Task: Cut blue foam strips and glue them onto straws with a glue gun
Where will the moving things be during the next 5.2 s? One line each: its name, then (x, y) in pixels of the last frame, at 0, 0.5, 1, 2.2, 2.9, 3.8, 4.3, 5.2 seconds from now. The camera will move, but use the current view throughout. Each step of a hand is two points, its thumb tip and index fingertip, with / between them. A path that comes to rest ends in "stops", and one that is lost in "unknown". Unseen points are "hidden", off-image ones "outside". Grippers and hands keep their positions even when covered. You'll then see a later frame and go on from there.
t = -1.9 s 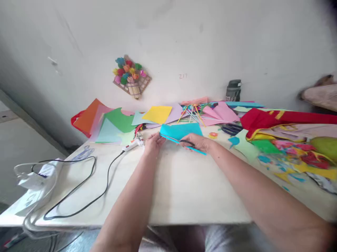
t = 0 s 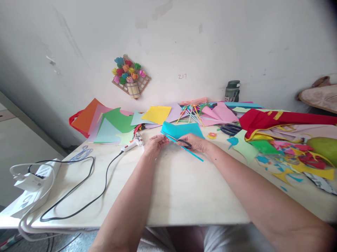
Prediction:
thin blue foam strip: (184, 148) (182, 147) (185, 147) (185, 148) (186, 148) (186, 148) (187, 149) (166, 153)
left hand: (164, 136)/(164, 137) (162, 135)/(163, 135) (163, 135)/(163, 136) (163, 136)/(163, 137) (163, 136)/(164, 136) (164, 137)/(163, 137) (164, 137)/(164, 138) (155, 134)/(155, 134)

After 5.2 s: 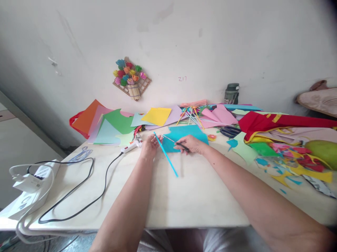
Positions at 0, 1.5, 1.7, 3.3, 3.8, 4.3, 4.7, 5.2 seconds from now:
blue foam sheet: (185, 136) (185, 136) (185, 136) (182, 140) (177, 136) (180, 139) (181, 135) (181, 135)
thin blue foam strip: (166, 155) (164, 140) (166, 136) (163, 136) (158, 129) (164, 132) (170, 143) (173, 146)
black-handled scissors: (178, 144) (173, 153) stops
left hand: (155, 135)/(155, 135) (163, 135)/(164, 135) (160, 131)/(165, 134) (166, 135)/(167, 138) (163, 133)/(163, 137) (165, 135)/(165, 138) (174, 141)/(172, 146) (176, 144)/(174, 148)
right hand: (174, 148)/(175, 148) (166, 146)/(167, 150) (167, 145)/(169, 149) (190, 141)/(193, 140) (186, 136)/(191, 133) (192, 133)/(191, 131) (179, 131)/(179, 136) (181, 132)/(183, 135)

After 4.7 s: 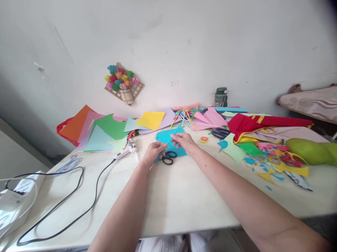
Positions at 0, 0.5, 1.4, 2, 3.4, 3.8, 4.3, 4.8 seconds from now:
thin blue foam strip: (164, 148) (166, 150) (164, 147) (153, 137) (154, 132) (152, 134) (151, 136) (151, 138)
left hand: (167, 145)/(165, 150) (169, 148)/(168, 152) (162, 148)/(159, 151) (166, 138)/(167, 143) (165, 139)/(166, 144) (163, 140)/(162, 144) (159, 138)/(161, 142) (159, 139)/(159, 142)
right hand: (172, 135)/(172, 139) (173, 135)/(176, 139) (177, 138)/(179, 139) (172, 135)/(169, 138) (168, 143)/(167, 147) (166, 144)/(166, 149) (164, 147)/(164, 151) (164, 147)/(164, 152)

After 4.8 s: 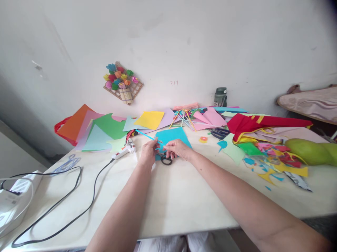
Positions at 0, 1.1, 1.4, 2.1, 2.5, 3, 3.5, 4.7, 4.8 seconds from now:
thin blue foam strip: (150, 137) (152, 133) (141, 133) (140, 134) (141, 135) (143, 135) (145, 136) stops
black-handled scissors: (165, 158) (165, 158) (165, 158) (162, 156) (168, 145) (167, 149) stops
left hand: (158, 138)/(158, 142) (160, 139)/(159, 141) (152, 137)/(151, 139) (146, 138)/(145, 139) (146, 138)/(146, 138) (148, 138)/(147, 138) (149, 138)/(149, 139) stops
right hand: (164, 147)/(163, 152) (164, 144)/(164, 149) (168, 154)/(166, 150) (168, 159)/(164, 155) (170, 150)/(167, 145) (165, 150)/(168, 152) (163, 152)/(168, 154) stops

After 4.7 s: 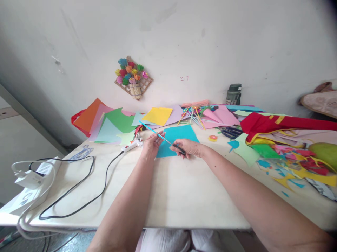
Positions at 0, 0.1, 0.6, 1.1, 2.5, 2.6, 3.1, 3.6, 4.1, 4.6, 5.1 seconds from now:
black-handled scissors: (174, 146) (174, 146) (174, 146) (175, 146) (174, 146) (174, 146) (174, 147) (174, 146) (176, 147) (182, 143) (181, 146)
left hand: (158, 135)/(156, 135) (158, 135)/(157, 135) (158, 135)/(157, 135) (158, 135)/(157, 136) (154, 133)/(154, 134) (154, 133)/(153, 134) (154, 133)/(154, 134) (153, 133)/(153, 134) (151, 133)/(151, 134) (153, 132)/(154, 134) (161, 133)/(159, 134)
right hand: (170, 148)/(173, 149) (170, 148)/(173, 150) (170, 148)/(173, 150) (170, 148)/(174, 150) (170, 149)/(173, 150) (170, 149)/(173, 150) (170, 147)/(172, 150) (170, 147)/(172, 150) (173, 150)/(176, 151) (182, 149)/(185, 146) (171, 140)/(172, 145)

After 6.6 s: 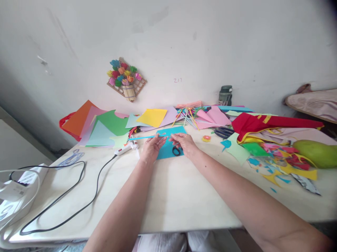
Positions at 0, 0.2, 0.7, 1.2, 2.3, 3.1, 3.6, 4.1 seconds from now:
left hand: (159, 136)/(159, 136) (159, 136)/(159, 135) (160, 136)/(160, 135) (160, 136)/(161, 135) (155, 135)/(155, 136) (154, 135)/(154, 137) (151, 135)/(151, 136) (149, 135)/(150, 137)
right hand: (171, 135)/(172, 137) (176, 131)/(176, 134) (176, 132)/(177, 132) (177, 132)/(177, 133) (170, 139)/(170, 142) (182, 147)/(178, 144) (173, 146)/(173, 144) (170, 150)/(175, 154)

